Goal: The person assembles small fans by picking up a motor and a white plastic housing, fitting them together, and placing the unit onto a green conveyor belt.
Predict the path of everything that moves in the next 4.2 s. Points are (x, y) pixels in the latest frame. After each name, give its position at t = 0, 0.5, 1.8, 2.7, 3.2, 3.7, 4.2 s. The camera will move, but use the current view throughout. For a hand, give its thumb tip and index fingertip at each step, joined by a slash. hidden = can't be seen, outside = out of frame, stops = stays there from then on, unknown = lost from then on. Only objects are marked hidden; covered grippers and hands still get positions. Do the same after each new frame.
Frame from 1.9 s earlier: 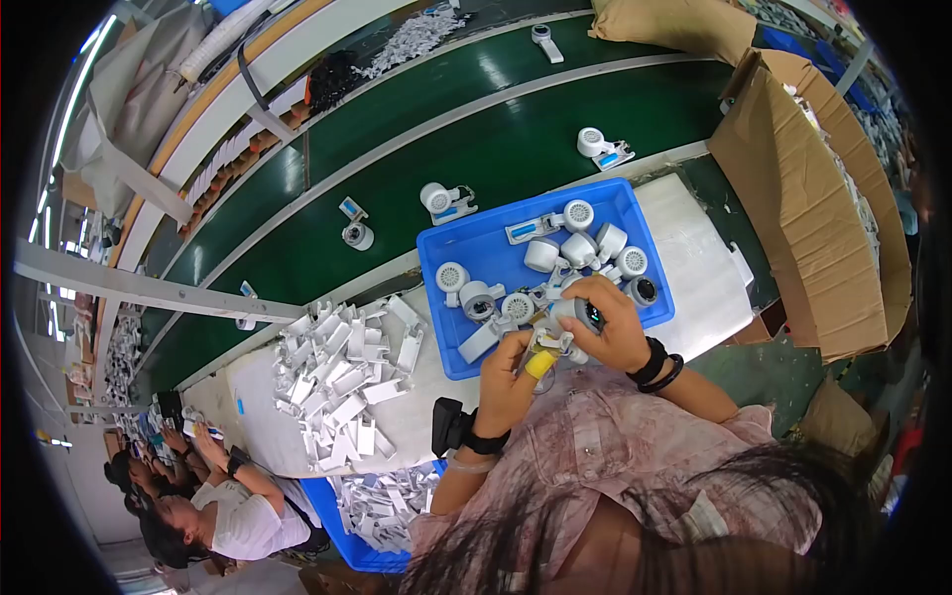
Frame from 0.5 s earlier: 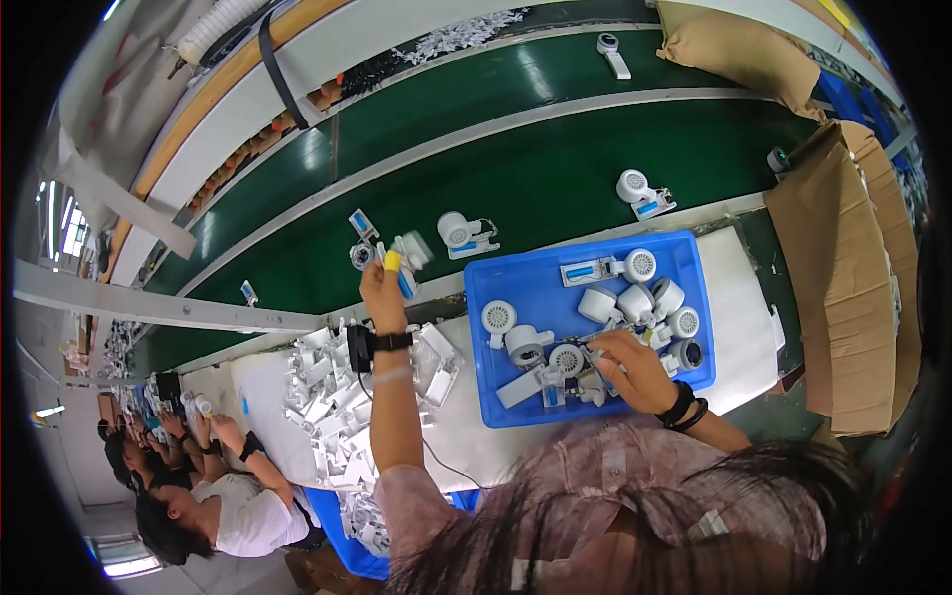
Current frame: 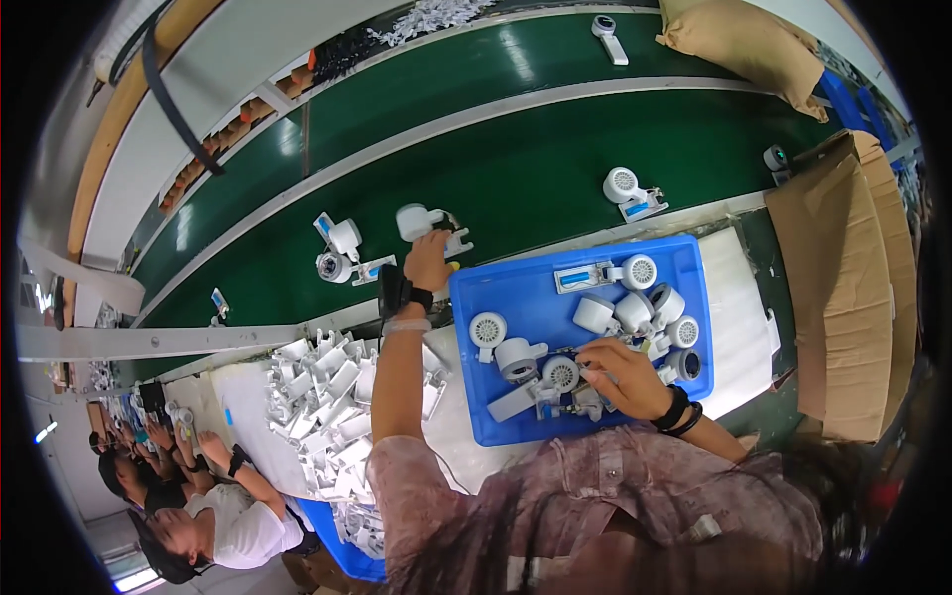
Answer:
white mini fan with open handle housing: (430, 228) (408, 234) (622, 425) (614, 409) (629, 421) stops
left hand: (450, 256)/(448, 232) (423, 237)/(419, 233) (578, 420)/(588, 387) (597, 419)/(605, 393) (610, 449)/(617, 412) stops
right hand: (591, 375)/(585, 360) (587, 385)/(584, 372) (633, 444)/(626, 435) (634, 427)/(640, 421) (635, 441)/(642, 441) (633, 439)/(639, 441) (635, 432)/(643, 437)

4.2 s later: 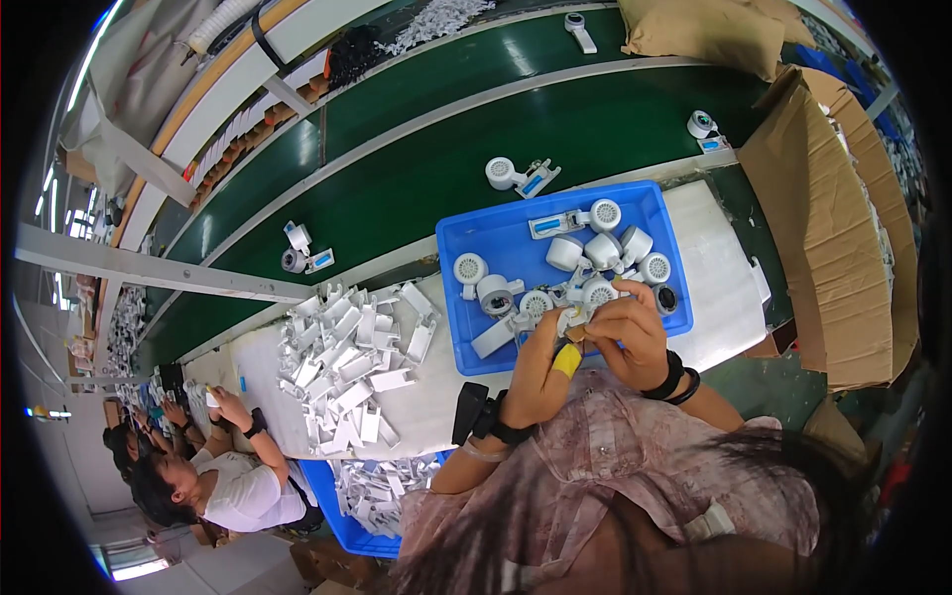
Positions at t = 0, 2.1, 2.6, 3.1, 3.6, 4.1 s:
white mini fan with open handle housing: (583, 314) (565, 333) (573, 340) (584, 340) (595, 340) (585, 340)
left hand: (570, 350)/(574, 312) (544, 339)/(539, 322) (544, 345)/(540, 332) (552, 358)/(553, 343) (563, 361)/(561, 344) (551, 356)/(548, 340)
right hand: (591, 332)/(594, 329) (567, 336)/(557, 344) (570, 333)/(567, 327) (582, 331)/(585, 328) (589, 328)/(591, 308) (585, 333)/(584, 312)

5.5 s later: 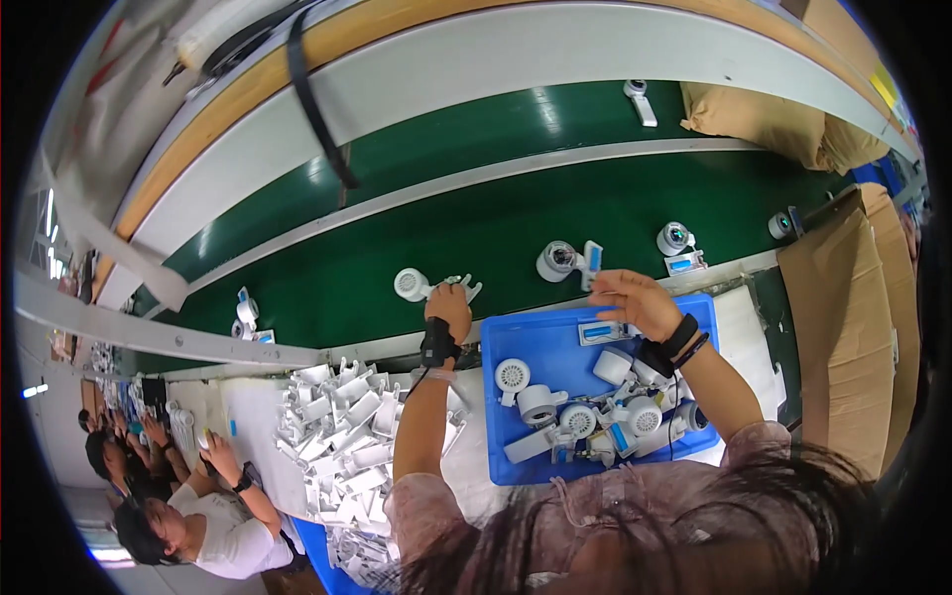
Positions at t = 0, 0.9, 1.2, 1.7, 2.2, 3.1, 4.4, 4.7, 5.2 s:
white mini fan with open handle housing: (431, 287) (535, 378) (641, 491) (657, 483) (648, 467) (649, 484) (660, 488) stops
left hand: (460, 303)/(457, 294) (523, 392)/(518, 352) (620, 491)/(637, 439) (629, 452)/(643, 433) (623, 458)/(633, 436) (624, 487)/(631, 455) (631, 492)/(635, 468) stops
right hand: (614, 278)/(600, 279) (608, 411)/(602, 385) (620, 473)/(609, 468) (673, 467)/(650, 465) (659, 463)/(661, 454) (656, 482)/(661, 482) stops

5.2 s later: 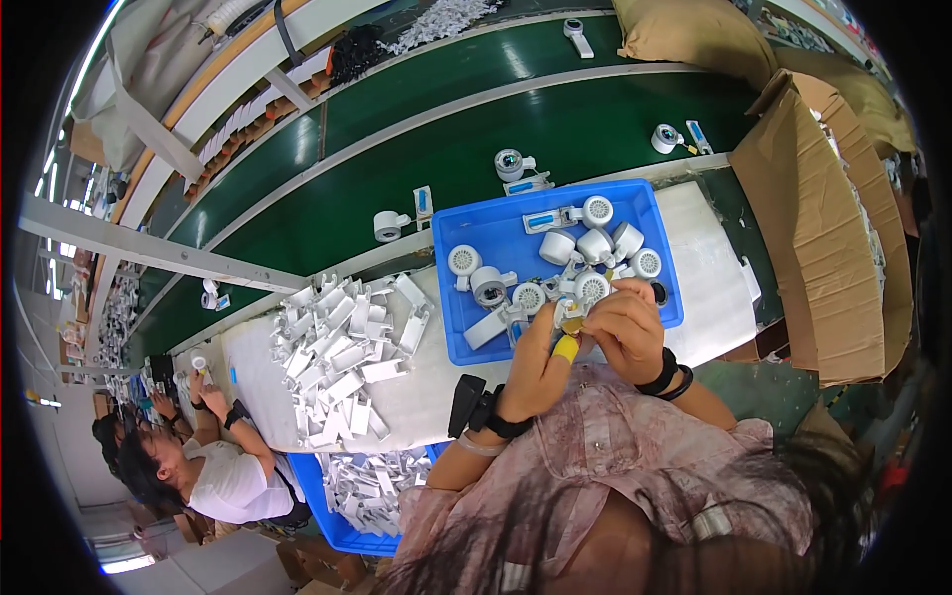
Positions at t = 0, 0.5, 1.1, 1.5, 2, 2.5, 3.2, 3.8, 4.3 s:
white mini fan with open handle housing: (580, 305) (576, 302) (569, 311) (566, 317) (566, 343) (536, 333) (552, 314) (548, 244) (510, 149)
white mini fan with open handle housing: (516, 171) (516, 171) (516, 171) (516, 171) (516, 171) (516, 171) (516, 171) (516, 171) (414, 186)
left hand: (568, 346)/(569, 312) (569, 336)/(568, 306) (567, 335)/(568, 311) (561, 333)/(553, 315) (561, 348)/(555, 325) (553, 344)/(548, 322) (545, 347)/(540, 330) (496, 301)/(495, 278) (439, 230)/(435, 212)
right hand: (587, 329)/(591, 324) (584, 328)/(588, 321) (588, 319)/(586, 294) (593, 304)/(571, 296) (568, 333)/(552, 337) (576, 308)/(574, 303) (567, 311)/(569, 303) (576, 229)/(562, 245) (541, 136)/(532, 153)

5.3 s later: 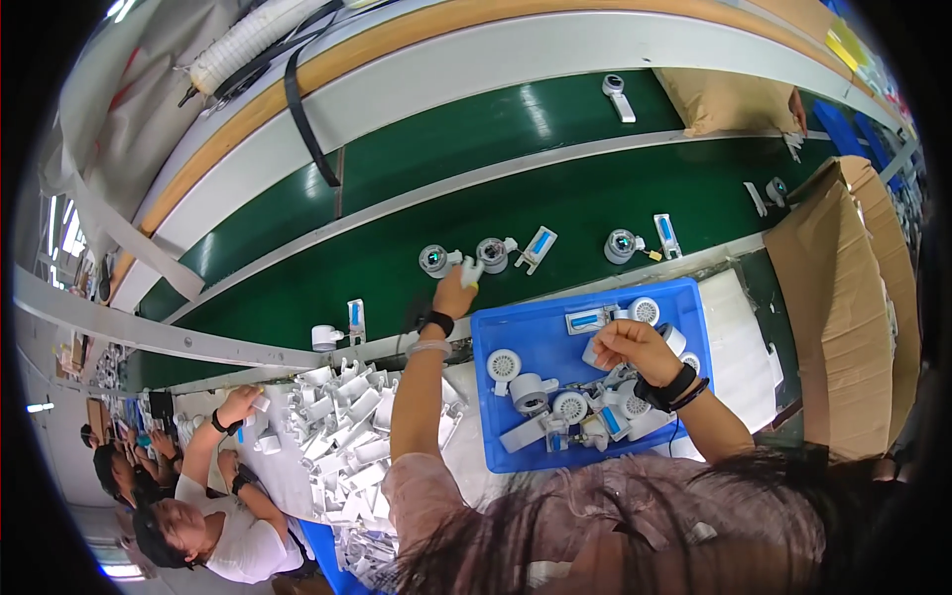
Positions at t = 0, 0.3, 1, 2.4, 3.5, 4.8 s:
white mini fan with open handle housing: (449, 265) (464, 287) (664, 468) (653, 478) (669, 479) (656, 463)
left hand: (474, 287)/(466, 271) (474, 293)/(461, 282) (599, 403)/(603, 378) (610, 454)/(617, 420) (628, 469)/(629, 429) (626, 458)/(622, 436)
right hand: (607, 335)/(599, 345) (600, 361)/(594, 348) (649, 422)/(631, 432) (639, 444)/(643, 441) (638, 449)/(647, 449) (628, 420)/(621, 410)

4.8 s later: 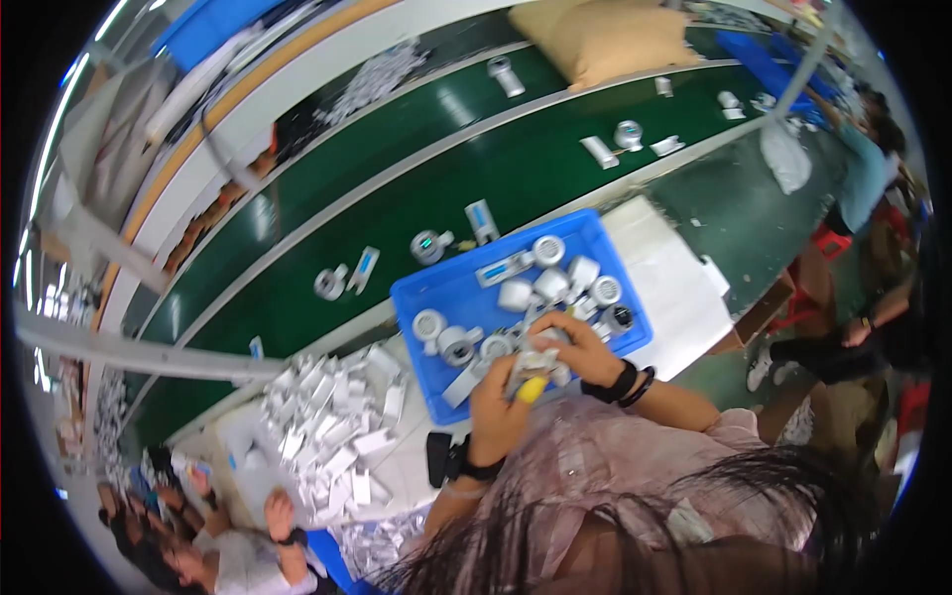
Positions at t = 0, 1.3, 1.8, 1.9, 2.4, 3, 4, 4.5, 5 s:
white mini fan with open handle housing: (541, 360) (563, 332) (517, 291) (503, 252) (444, 232) stops
white mini fan with open handle housing: (446, 241) (446, 241) (446, 241) (446, 241) (396, 251) (478, 289) (535, 370) (551, 380) (541, 364)
left hand: (537, 377)/(529, 357) (520, 385)/(518, 370) (499, 353)/(498, 334) (464, 334)/(463, 317) (399, 289)/(384, 260) (509, 346)/(489, 308) (532, 397)/(531, 343) (519, 384)/(522, 339) (520, 380)/(528, 354)
right hand: (539, 345)/(531, 337) (538, 343)/(538, 327) (524, 303)/(523, 306) (526, 267)/(522, 274) (524, 196)/(522, 192) (503, 291)/(494, 310) (553, 391)/(540, 389) (562, 374)/(544, 388) (547, 395)/(544, 379)

